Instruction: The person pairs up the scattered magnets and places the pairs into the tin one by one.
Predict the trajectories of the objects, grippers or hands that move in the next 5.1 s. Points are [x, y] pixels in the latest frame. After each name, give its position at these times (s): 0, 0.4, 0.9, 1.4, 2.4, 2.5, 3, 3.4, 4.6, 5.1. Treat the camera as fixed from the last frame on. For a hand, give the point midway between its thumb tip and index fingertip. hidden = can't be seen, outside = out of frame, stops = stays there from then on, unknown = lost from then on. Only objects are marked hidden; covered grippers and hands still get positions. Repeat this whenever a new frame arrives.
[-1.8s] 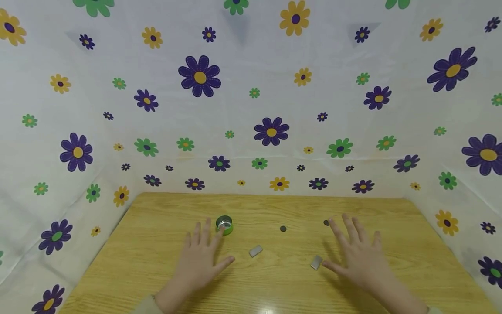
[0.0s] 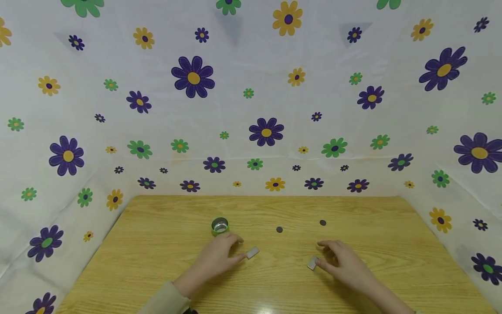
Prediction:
silver rectangular magnet: [253, 252] [253, 252] [253, 252] [252, 252] [253, 251] [253, 251] [252, 251] [254, 251] [255, 245] [259, 244]
silver rectangular magnet: [312, 263] [312, 263] [312, 263] [312, 262] [312, 262] [313, 262] [314, 259] [313, 261] [303, 253] [296, 253]
left hand: [246, 246] [250, 249] [252, 250] [254, 251] [253, 251] [253, 251] [252, 251] [253, 249] [253, 242] [258, 242]
right hand: [313, 250] [314, 254] [312, 257] [312, 257] [313, 260] [313, 261] [314, 261] [314, 260] [304, 252] [297, 251]

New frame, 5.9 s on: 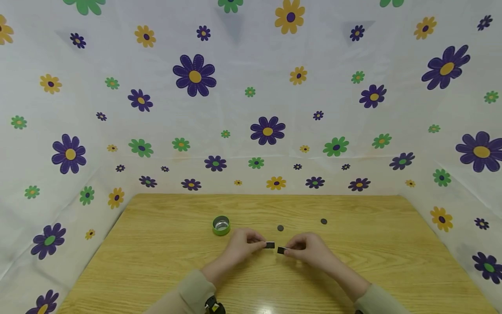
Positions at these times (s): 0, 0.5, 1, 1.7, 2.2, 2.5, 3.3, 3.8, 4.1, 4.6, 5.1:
left hand: [267, 241] [273, 244] [273, 244] [273, 246] [271, 244] [271, 242] [264, 231] [248, 217] [238, 211] [220, 208] [214, 214]

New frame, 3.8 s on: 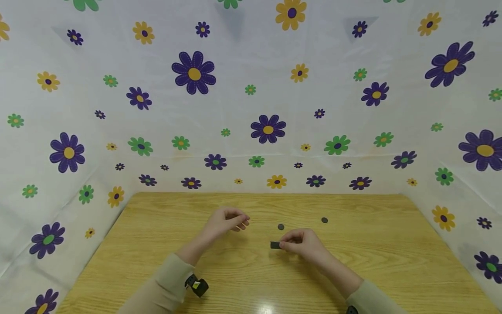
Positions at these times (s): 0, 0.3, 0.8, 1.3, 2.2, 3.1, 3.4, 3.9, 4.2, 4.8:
silver rectangular magnet: [275, 244] [276, 244] [276, 246] [275, 245] [272, 238] [262, 228] [256, 225] [244, 220] [236, 220] [229, 219]
silver rectangular magnet: [275, 245] [276, 245] [276, 247] [275, 246] [272, 239] [262, 228] [256, 225] [244, 220] [236, 219] [229, 219]
left hand: [249, 216] [238, 210] [220, 207] [214, 213] [222, 220] stops
right hand: [280, 241] [279, 242] [280, 242] [279, 242] [276, 236] [266, 224] [260, 221] [248, 217] [241, 216] [234, 215]

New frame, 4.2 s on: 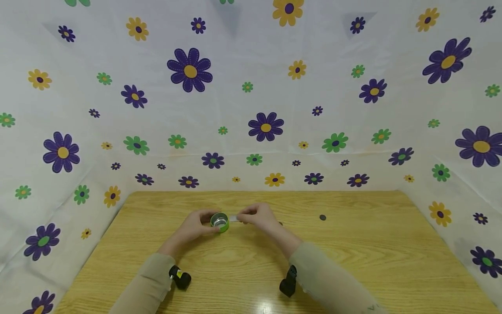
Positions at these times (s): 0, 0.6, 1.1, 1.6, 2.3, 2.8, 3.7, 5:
silver rectangular magnet: [234, 219] [227, 218] [223, 222] hidden hidden hidden hidden hidden
silver rectangular magnet: [234, 218] [227, 218] [223, 222] stops
right hand: [239, 215] [233, 214] [229, 218] [225, 220] [225, 220] [225, 218] [226, 216] [229, 215]

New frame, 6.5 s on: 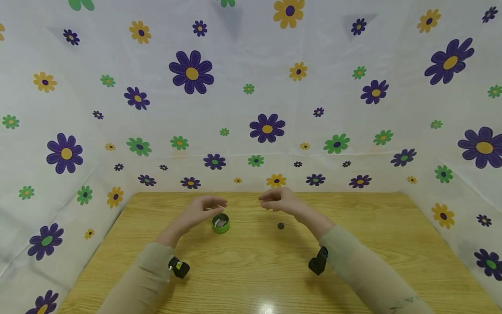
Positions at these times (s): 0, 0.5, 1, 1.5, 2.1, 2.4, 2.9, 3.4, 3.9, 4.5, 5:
left hand: [227, 205] [242, 206] [255, 208] [266, 209] [274, 215] [276, 219] [277, 220] [281, 223] stops
right hand: [261, 200] [280, 196] [300, 192] [317, 195] [327, 203] [328, 207] [329, 209] [326, 211] [325, 212] stops

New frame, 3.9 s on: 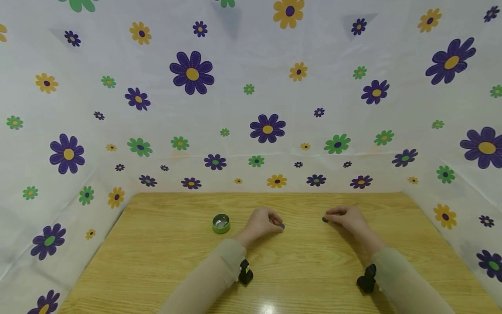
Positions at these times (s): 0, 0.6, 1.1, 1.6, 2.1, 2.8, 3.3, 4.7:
dark round magnet: [325, 219] [325, 219] [325, 220] [325, 221] [327, 220] [327, 220] [328, 218] [300, 217]
right hand: [325, 212] [325, 214] [324, 216] [325, 218] [327, 218] [327, 216] [326, 215] [300, 215]

